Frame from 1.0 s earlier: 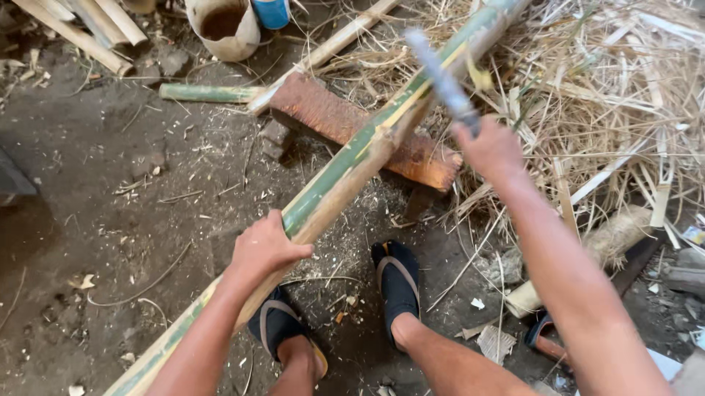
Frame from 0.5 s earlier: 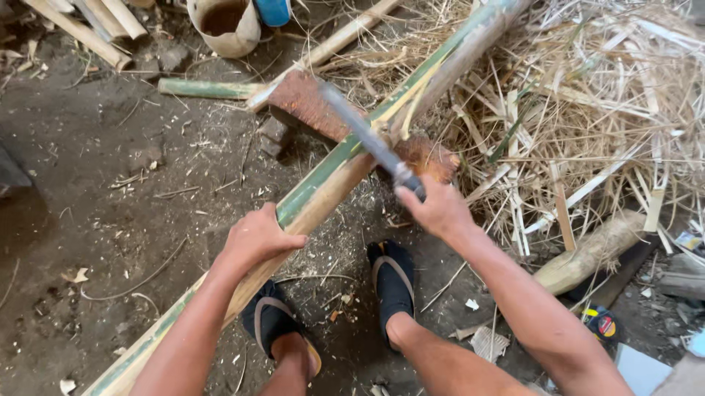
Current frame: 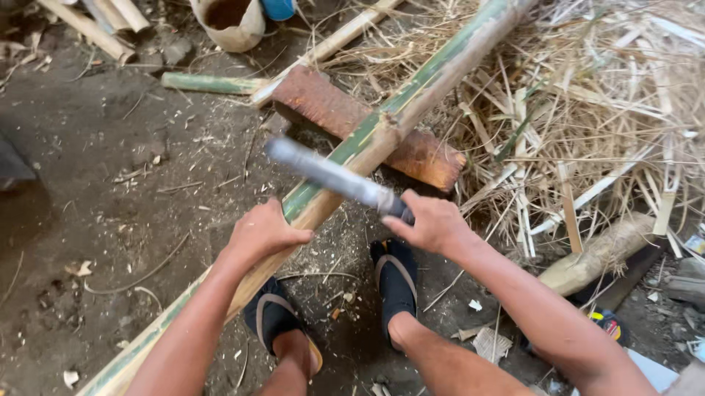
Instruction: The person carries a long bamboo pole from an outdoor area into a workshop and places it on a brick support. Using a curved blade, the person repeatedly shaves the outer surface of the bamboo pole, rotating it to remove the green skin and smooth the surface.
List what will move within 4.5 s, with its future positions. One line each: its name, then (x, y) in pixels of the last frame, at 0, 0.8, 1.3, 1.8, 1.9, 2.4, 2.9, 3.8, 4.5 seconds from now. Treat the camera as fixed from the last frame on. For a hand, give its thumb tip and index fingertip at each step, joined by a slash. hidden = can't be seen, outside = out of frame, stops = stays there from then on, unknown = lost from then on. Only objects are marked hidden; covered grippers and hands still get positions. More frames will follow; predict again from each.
long green bamboo pole: (328, 183) (324, 183) (323, 188) (321, 184) (319, 187) (353, 141) (362, 137) (339, 190) (341, 201)
machete with black handle: (344, 183) (382, 132) (348, 167) (364, 151) (385, 140) (420, 116) (439, 92) (378, 154) (433, 129)
left hand: (304, 236)/(275, 208) (298, 234)/(273, 209) (305, 235)/(278, 208) (299, 236)/(276, 209) (290, 244)/(272, 216) (380, 160)/(355, 111) (394, 140)/(375, 99) (317, 250)/(284, 218) (319, 253)/(288, 218)
right hand: (391, 210)/(413, 196) (401, 186)/(421, 189) (394, 210)/(414, 203) (412, 188)/(430, 176) (421, 178)/(442, 171) (457, 151)/(479, 149) (454, 144)/(473, 152) (406, 211)/(426, 209) (436, 184)/(461, 187)

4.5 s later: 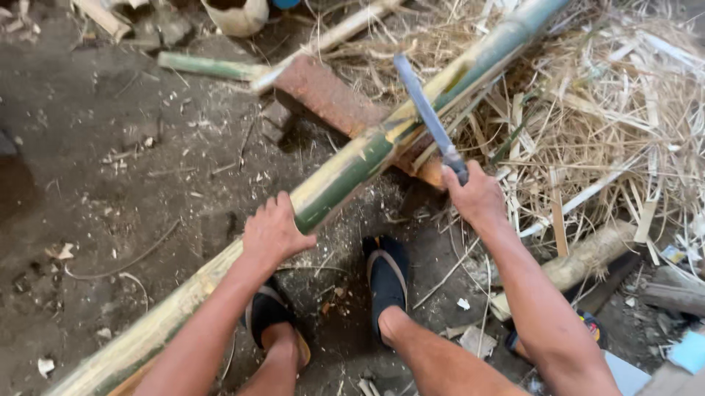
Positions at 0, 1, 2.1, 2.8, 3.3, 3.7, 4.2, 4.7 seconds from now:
long green bamboo pole: (334, 185) (319, 166) (317, 173) (314, 161) (317, 162) (325, 186) (333, 190) (332, 184)
machete with black handle: (430, 117) (452, 96) (350, 156) (425, 92) (448, 89) (343, 183) (384, 140) (437, 96)
left hand: (309, 237)/(280, 200) (306, 208)/(274, 165) (311, 215)/(278, 177) (308, 206)/(271, 179) (303, 207)/(270, 176) (317, 230)/(284, 194) (323, 236)/(290, 206) (323, 231)/(291, 195)
right hand: (429, 171)/(454, 176) (459, 145)/(476, 159) (396, 201)/(415, 199) (424, 154)/(443, 157) (451, 138)/(467, 146) (401, 219)/(423, 213) (419, 193)/(441, 189) (440, 155)/(461, 161)

